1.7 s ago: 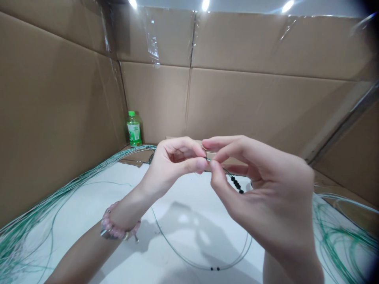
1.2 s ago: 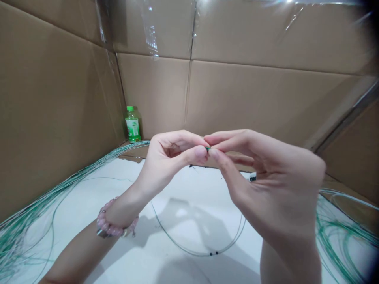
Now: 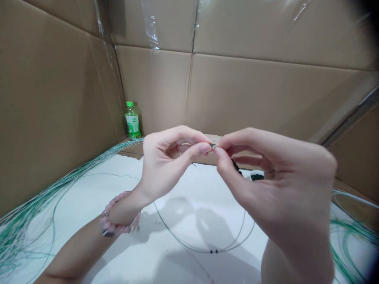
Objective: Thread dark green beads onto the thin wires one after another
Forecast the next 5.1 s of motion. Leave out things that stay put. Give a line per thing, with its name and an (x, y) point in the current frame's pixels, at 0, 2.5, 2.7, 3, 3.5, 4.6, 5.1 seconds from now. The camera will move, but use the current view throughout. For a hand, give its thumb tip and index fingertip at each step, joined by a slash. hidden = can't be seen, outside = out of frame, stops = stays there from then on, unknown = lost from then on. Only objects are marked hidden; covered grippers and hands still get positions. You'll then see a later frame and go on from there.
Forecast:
pair of thin green and white wires strung with beads: (214, 252) (248, 256) (240, 248) (213, 248) (186, 246) stops
small dark green bead: hidden hidden hidden (208, 139) (200, 142) (203, 144) (202, 146)
right hand: (222, 152)/(215, 158) (280, 114)/(282, 121) (265, 119)/(272, 125) (230, 137)/(232, 144) (210, 155)/(206, 152) (211, 157)/(205, 151) (214, 153)/(206, 152)

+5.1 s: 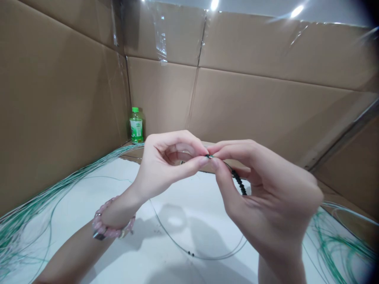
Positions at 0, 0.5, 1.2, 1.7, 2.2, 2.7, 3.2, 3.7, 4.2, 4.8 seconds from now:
pair of thin green and white wires strung with beads: (191, 253) (189, 252) (187, 252) (187, 253) (188, 252) (190, 251) (190, 249) (185, 249) (184, 252) (181, 253)
left hand: (208, 160)/(209, 158) (211, 160)/(213, 156) (211, 159)/(212, 155) (211, 155)/(213, 156) (211, 159)/(216, 157) (207, 148)/(212, 151) (207, 148)/(211, 151) (208, 148)/(210, 152) (209, 151)/(215, 152) (203, 146)/(209, 150)
right hand: (218, 163)/(212, 162) (214, 166)/(213, 160) (214, 164)/(212, 158) (213, 164)/(212, 158) (216, 165)/(213, 163) (215, 163)/(213, 158) (222, 157)/(212, 158) (217, 160)/(212, 158) (216, 159)/(211, 158) (213, 156)/(210, 160)

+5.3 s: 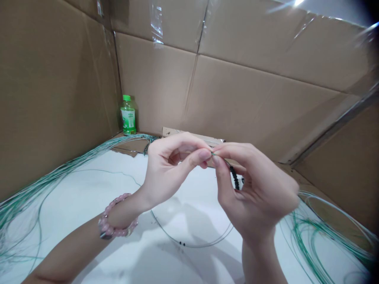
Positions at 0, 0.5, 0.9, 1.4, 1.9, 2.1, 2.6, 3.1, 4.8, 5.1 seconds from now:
pair of thin green and white wires strung with beads: (182, 244) (186, 241) (187, 239) (175, 247) (174, 247) (174, 247) (179, 246) (177, 254) (266, 272) (202, 269)
left hand: (213, 153)/(215, 157) (214, 153)/(215, 159) (214, 152)/(221, 155) (210, 149)/(213, 152) (210, 155)/(216, 155) (210, 156)/(216, 155) (206, 157)/(218, 157) (205, 152)/(208, 157) unknown
right hand: (216, 160)/(211, 160) (223, 158)/(214, 162) (217, 156)/(217, 162) (216, 157)/(217, 152) (218, 160)/(213, 160) (219, 161)/(214, 164) (222, 158)/(216, 163) (214, 162)/(210, 159) (276, 151)/(280, 159) (235, 161)/(237, 164)

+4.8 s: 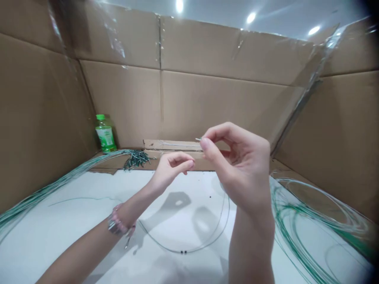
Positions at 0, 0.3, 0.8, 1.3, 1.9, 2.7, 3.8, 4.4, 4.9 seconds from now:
pair of thin green and white wires strung with beads: (184, 252) (123, 263) (117, 263) (119, 266) (127, 269) (130, 265) (138, 266) (159, 265) (221, 251)
small dark green bead: hidden (161, 152) (153, 154) (156, 155) (156, 153) (158, 155) (162, 153) hidden hidden
right hand: (203, 143)/(203, 149) (172, 158)/(169, 160) (164, 165)/(160, 167) (163, 163)/(153, 166) (161, 160)/(151, 158) (165, 160)/(157, 161) (167, 157)/(161, 159) (196, 137)/(195, 141) (204, 133)/(220, 145)

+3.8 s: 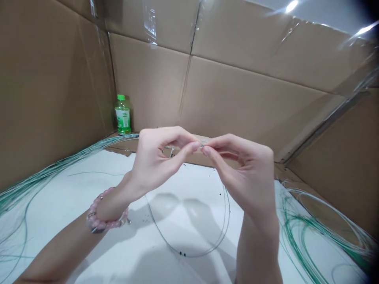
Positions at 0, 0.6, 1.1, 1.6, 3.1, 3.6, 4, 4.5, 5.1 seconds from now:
pair of thin green and white wires strung with beads: (183, 254) (217, 262) (300, 266) (242, 265) (173, 259) (172, 260) (174, 260) (175, 262) (175, 258)
small dark green bead: hidden hidden hidden (217, 154) (197, 146) (200, 148) (198, 144) (200, 148) (198, 143)
left hand: (197, 147)/(202, 149) (222, 168)/(220, 167) unknown
right hand: (206, 151)/(202, 152) (253, 135)/(257, 140) (273, 132)/(300, 150) (248, 144)/(251, 152) (200, 157)/(196, 158) (202, 156)/(201, 157) (199, 157)/(200, 155) (201, 154)/(200, 154) (202, 152)/(202, 152)

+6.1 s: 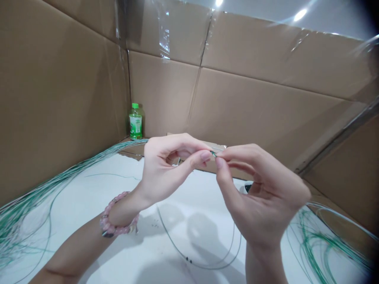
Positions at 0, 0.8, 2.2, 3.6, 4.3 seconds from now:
pair of thin green and white wires strung with beads: (189, 260) (190, 256) (187, 258) (166, 277) (158, 275)
left hand: (209, 154)/(217, 156) (210, 160)/(218, 162) (205, 155)/(208, 158) (216, 148)/(217, 154) (216, 146)/(220, 149)
right hand: (218, 164)/(217, 163) (222, 159)/(216, 165) (212, 160)/(210, 160) (216, 140)/(214, 146) (217, 144)/(214, 149)

